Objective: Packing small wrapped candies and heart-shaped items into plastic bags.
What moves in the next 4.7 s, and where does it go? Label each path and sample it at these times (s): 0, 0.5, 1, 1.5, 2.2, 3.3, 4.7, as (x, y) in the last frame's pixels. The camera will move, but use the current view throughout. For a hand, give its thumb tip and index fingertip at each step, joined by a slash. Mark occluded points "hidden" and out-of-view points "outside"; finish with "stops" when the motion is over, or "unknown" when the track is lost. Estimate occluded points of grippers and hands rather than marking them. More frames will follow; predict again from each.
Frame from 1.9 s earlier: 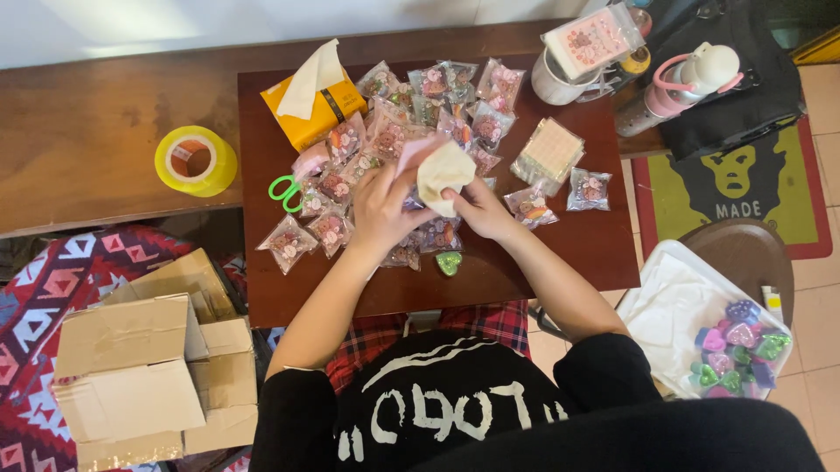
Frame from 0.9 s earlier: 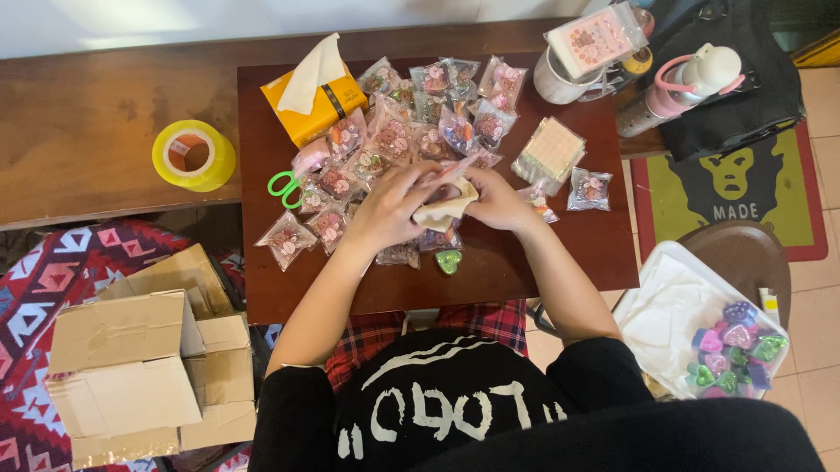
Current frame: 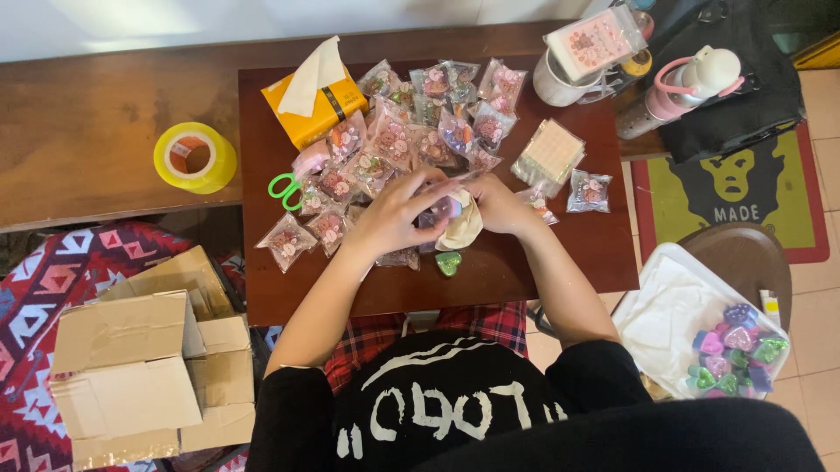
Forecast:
crumpled cream tissue: (461, 226) (451, 201) (440, 191) (456, 195) (425, 192) (433, 207) (449, 214)
purple and blue heart box: (445, 208) (446, 191) (426, 170) (415, 165) (400, 158) (410, 162) (448, 176)
pink checked plastic bag: (444, 184) (441, 163) (411, 136) (442, 172) (377, 132) (388, 131) (426, 159)
left hand: (446, 217)/(459, 182) (447, 210)/(453, 170) (422, 187)/(424, 146) (441, 210)/(441, 184) (397, 170)/(386, 145) (410, 174)/(401, 147) (439, 195)/(437, 168)
right hand: (450, 218)/(446, 205) (452, 197)/(455, 160) (461, 182)/(443, 163) (470, 180)/(459, 166) (445, 209)/(435, 197) (425, 230)/(425, 199) (455, 179)/(450, 160)

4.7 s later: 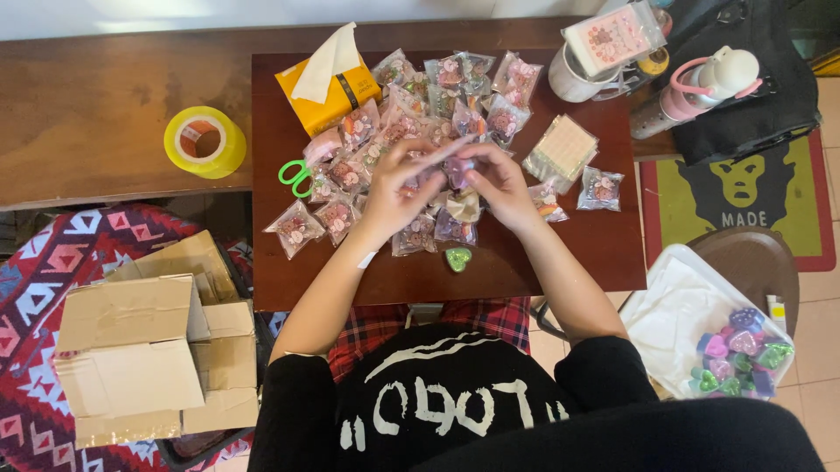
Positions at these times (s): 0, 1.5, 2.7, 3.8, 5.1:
pink checked plastic bag: (438, 153) (419, 137) (430, 161) (428, 162) (434, 168)
left hand: (450, 190)/(449, 163) (430, 170)/(433, 160) (427, 170)/(430, 171) (422, 170)/(434, 172) (436, 177)/(436, 150)
right hand: (466, 175)/(462, 156) (456, 182)/(467, 162) (478, 161)/(455, 163) (477, 160)/(469, 165) (462, 173)/(470, 157)

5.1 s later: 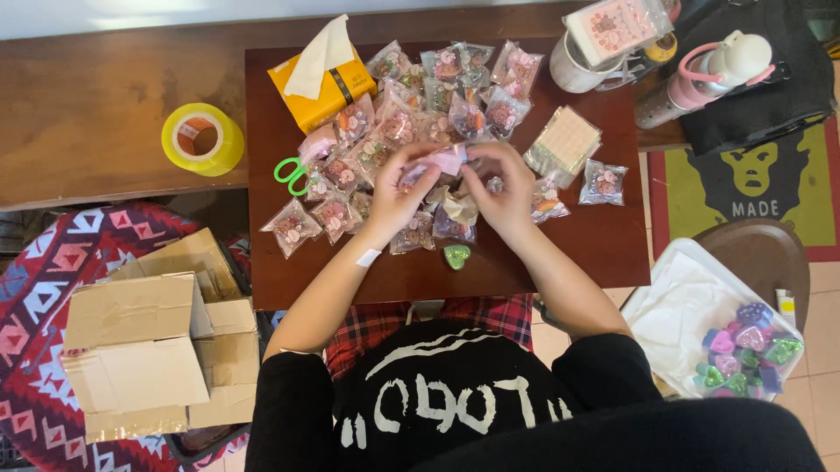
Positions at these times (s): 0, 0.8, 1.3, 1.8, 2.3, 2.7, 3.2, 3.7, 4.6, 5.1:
pink checked plastic bag: (434, 163) (439, 164) (464, 175) (456, 181) (454, 184) (466, 177) (455, 184) stops
left hand: (436, 171)/(436, 143) (432, 169)/(426, 162) (449, 180)/(443, 174) (442, 173)/(445, 161) (435, 171)/(433, 167) (450, 183)/(442, 159) (443, 177)/(440, 170) (433, 172)/(429, 169) (430, 171)/(436, 162) (425, 168)/(427, 166)
right hand: (463, 167)/(471, 151) (463, 167)/(472, 150) (491, 154)/(491, 155) (480, 165)/(486, 161) (484, 161)/(488, 159) (492, 155)/(506, 147) (481, 164)/(497, 156) (483, 159)/(493, 142) (484, 161)/(483, 158) (484, 176)/(474, 185)

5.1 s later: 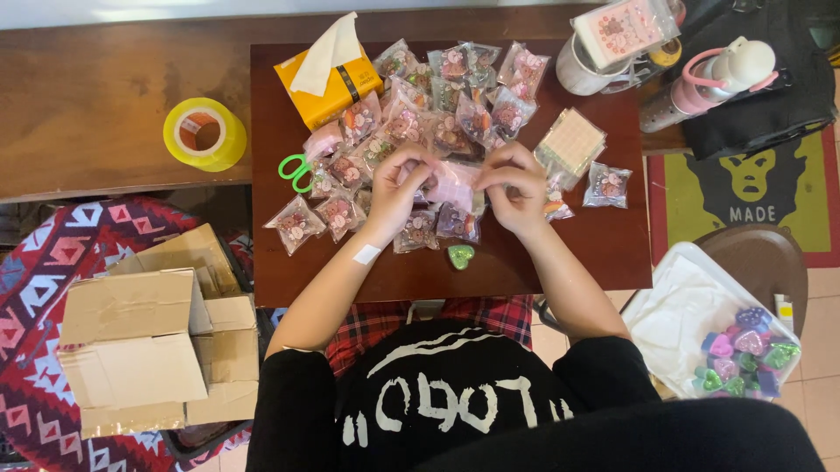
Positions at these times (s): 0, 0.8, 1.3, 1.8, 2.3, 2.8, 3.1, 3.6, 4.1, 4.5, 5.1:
crumpled cream tissue: (472, 203) (472, 203) (472, 203) (472, 203) (472, 203) (472, 203) (472, 203) (472, 203) (472, 203) (475, 195) (441, 151)
pink checked plastic bag: (453, 182) (452, 174) (458, 185) (486, 141) hidden hidden hidden hidden hidden hidden hidden
stack of checked plastic bags: (571, 144) (571, 144) (571, 144) (571, 144) (571, 144) (571, 144) (571, 144) (565, 146) (565, 128) (561, 127) (567, 133)
left hand: (429, 168)/(431, 166) (433, 169)/(432, 158) (446, 187)/(440, 152) (415, 149)/(413, 132) (389, 132)/(388, 112) (424, 154)/(419, 133) (445, 159)/(443, 145) (463, 176)/(460, 170) (463, 181)/(461, 172) (477, 217)/(472, 181) (419, 148)/(413, 144)
right hand: (488, 177)/(478, 185) (471, 180)/(473, 172) (481, 173)/(496, 140) (511, 143)/(533, 134) (438, 202)/(433, 201) (498, 170)/(498, 161) (548, 179)/(548, 160) (570, 137)/(582, 109) (570, 119)/(571, 96) (553, 128)/(568, 93) (458, 274)/(454, 232)

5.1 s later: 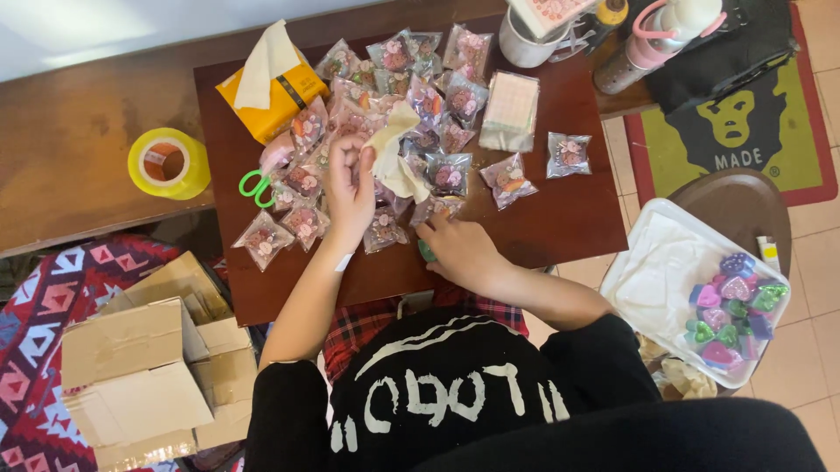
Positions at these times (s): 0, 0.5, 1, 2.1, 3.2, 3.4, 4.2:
crumpled cream tissue: (392, 151) (369, 130) (390, 135) (378, 131) (401, 170) (425, 168) (354, 231)
green heart box: (427, 249) (394, 147) (403, 150) (390, 176) (427, 184) (442, 194) (485, 203)
left hand: (370, 151)/(365, 148) (371, 156)/(374, 153) (365, 149)/(381, 134) (380, 150)/(390, 149) (384, 155)/(383, 133) (419, 172)/(419, 162) (330, 233)/(329, 222)
right hand: (432, 270)/(422, 229) (393, 176)/(395, 138) (400, 165)/(409, 130) (378, 203)/(386, 148) (437, 203)/(436, 140) (443, 210)/(438, 152) (421, 219)/(404, 186)

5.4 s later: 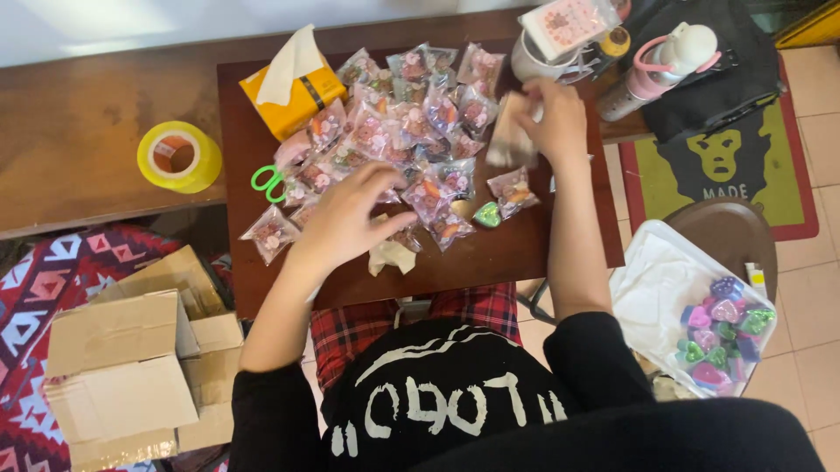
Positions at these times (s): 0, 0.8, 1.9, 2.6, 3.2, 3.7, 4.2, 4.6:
green heart box: (487, 215) (487, 215) (487, 215) (490, 218) (388, 172) (403, 161) (407, 142) (407, 154)
peach checked plastic bag: (513, 123) (512, 131) hidden (345, 119) (359, 128) (371, 150) (384, 163) (389, 167)
left hand: (416, 217)/(399, 180) (500, 126)/(494, 121) (467, 143)/(470, 147) (357, 132)/(352, 125) (372, 145)/(358, 133) (383, 161)/(369, 153) (392, 164)/(383, 152) (398, 172)/(392, 149)
right hand: (520, 112)/(531, 84) (536, 99)/(529, 113) (529, 126)/(521, 112) (492, 234)/(490, 201) (397, 180)/(389, 148) (409, 171)/(402, 149) (418, 155)/(420, 136) (416, 166)/(413, 129)

